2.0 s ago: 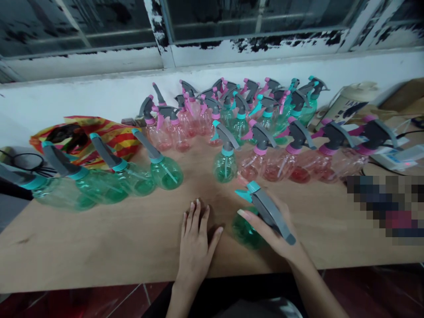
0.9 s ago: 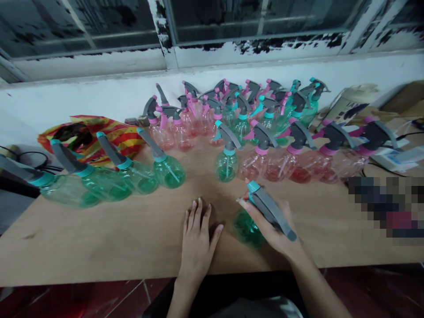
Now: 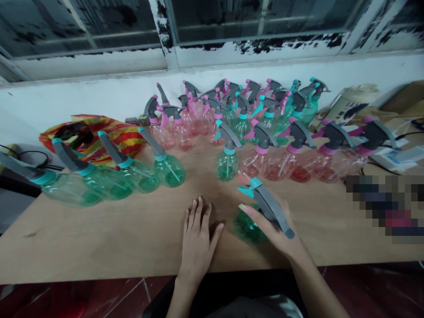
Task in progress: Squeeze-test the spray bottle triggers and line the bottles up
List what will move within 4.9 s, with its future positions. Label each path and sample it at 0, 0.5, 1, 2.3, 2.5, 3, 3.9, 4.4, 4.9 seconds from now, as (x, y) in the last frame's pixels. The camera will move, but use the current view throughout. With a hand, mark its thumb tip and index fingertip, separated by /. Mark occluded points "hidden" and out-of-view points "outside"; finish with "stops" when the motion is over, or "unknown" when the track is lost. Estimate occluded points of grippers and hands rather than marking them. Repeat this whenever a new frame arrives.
green spray bottle with grey and teal trigger: (255, 214) (255, 214) (256, 216) (256, 217) (256, 217) (253, 215) (250, 222) (251, 223) (216, 194)
right hand: (243, 208)/(241, 180) (241, 204)/(241, 201) (242, 211)/(243, 179) (240, 212)/(242, 185) (241, 212)/(256, 171) (240, 209)/(239, 182) (230, 248)/(230, 188) (254, 244)/(264, 205) (216, 206)/(224, 187)

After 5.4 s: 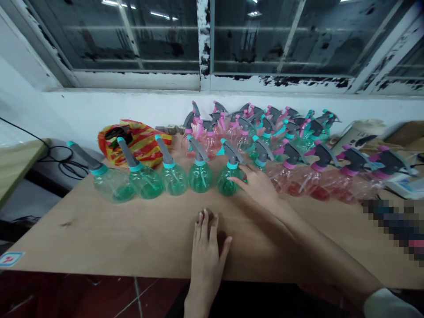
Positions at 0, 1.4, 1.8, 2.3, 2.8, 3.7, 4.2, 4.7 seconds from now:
green spray bottle with grey and teal trigger: (259, 163) (264, 188) (288, 226) (304, 235) (323, 233) (319, 227) stops
left hand: (226, 235)/(218, 215) (256, 246)/(249, 220) (279, 249)/(255, 214) (294, 253)/(270, 218) (263, 232)/(256, 209) (260, 233)/(258, 212) stops
right hand: (231, 175)/(235, 169) (258, 187)/(269, 179) (277, 229)/(288, 213) (301, 229)/(298, 195) (301, 211)/(290, 199) (296, 212)/(290, 195) (296, 209)/(292, 202) (296, 208)/(296, 211)

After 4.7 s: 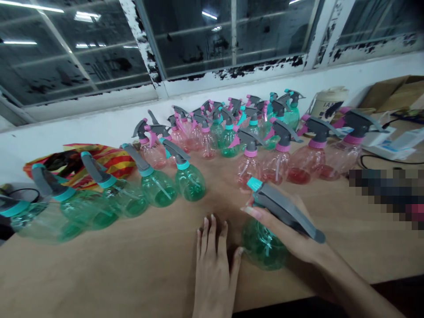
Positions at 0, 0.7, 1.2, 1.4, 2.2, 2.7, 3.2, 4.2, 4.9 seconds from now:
right hand: (245, 210)/(250, 213) (247, 217)/(242, 190) (247, 216)/(239, 203) (247, 214)/(238, 200) (246, 213)/(235, 196) (244, 205)/(237, 190) (244, 204)/(247, 211) (243, 214)/(236, 194) (242, 213)/(243, 209)

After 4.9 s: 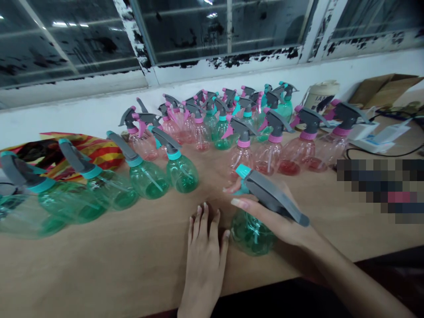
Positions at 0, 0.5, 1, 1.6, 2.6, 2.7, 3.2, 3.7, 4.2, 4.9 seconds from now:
green spray bottle with grey and teal trigger: (256, 218) (257, 218) (237, 195) (210, 165) (207, 161) (206, 161) (208, 158) stops
pink spray bottle with grey and pink trigger: (242, 153) (242, 153) (242, 153) (242, 153) (242, 153) (242, 153) (240, 154) (250, 167) (262, 224) (314, 231)
left hand: (221, 232)/(217, 210) (222, 232)/(218, 211) (223, 232)/(219, 213) (223, 233)/(219, 214) (224, 234)/(219, 214) (224, 233)/(219, 214) (222, 233)/(219, 214) (221, 232)/(218, 211) (256, 243)/(230, 204) (252, 237)/(244, 203)
right hand: (232, 202)/(233, 198) (244, 241)/(247, 172) (235, 201)/(240, 172) (202, 168)/(212, 157) (201, 162)/(208, 153) (200, 165)/(210, 150) (248, 152)/(258, 142) (238, 170)/(254, 158) (255, 244)/(260, 210) (268, 200)/(253, 186)

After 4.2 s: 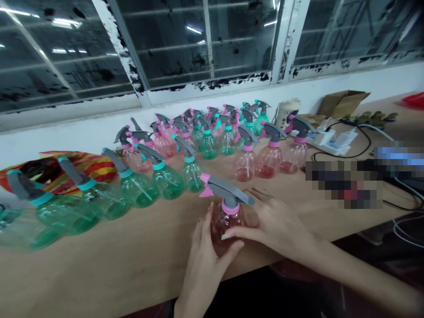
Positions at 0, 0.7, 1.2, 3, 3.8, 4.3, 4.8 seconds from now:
pink spray bottle with grey and pink trigger: (229, 216) (250, 214) (239, 198) (236, 195) (236, 197) (236, 197) (235, 200)
left hand: (233, 239)/(211, 206) (230, 233)/(223, 205) (219, 233)/(212, 212) stops
right hand: (224, 234)/(233, 208) (232, 197)/(223, 188) (225, 183)/(221, 180) (222, 181)/(219, 180) (221, 186)/(219, 169) (221, 186)/(221, 176) (221, 184)/(221, 187)

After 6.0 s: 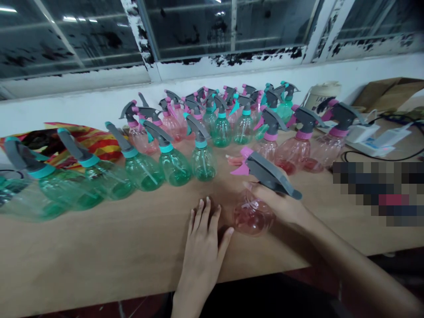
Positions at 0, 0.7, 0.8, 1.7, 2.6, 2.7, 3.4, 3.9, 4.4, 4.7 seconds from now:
pink spray bottle with grey and pink trigger: hidden (255, 203) (254, 203) (253, 203) (257, 207) (257, 208) (237, 160) (233, 152) stops

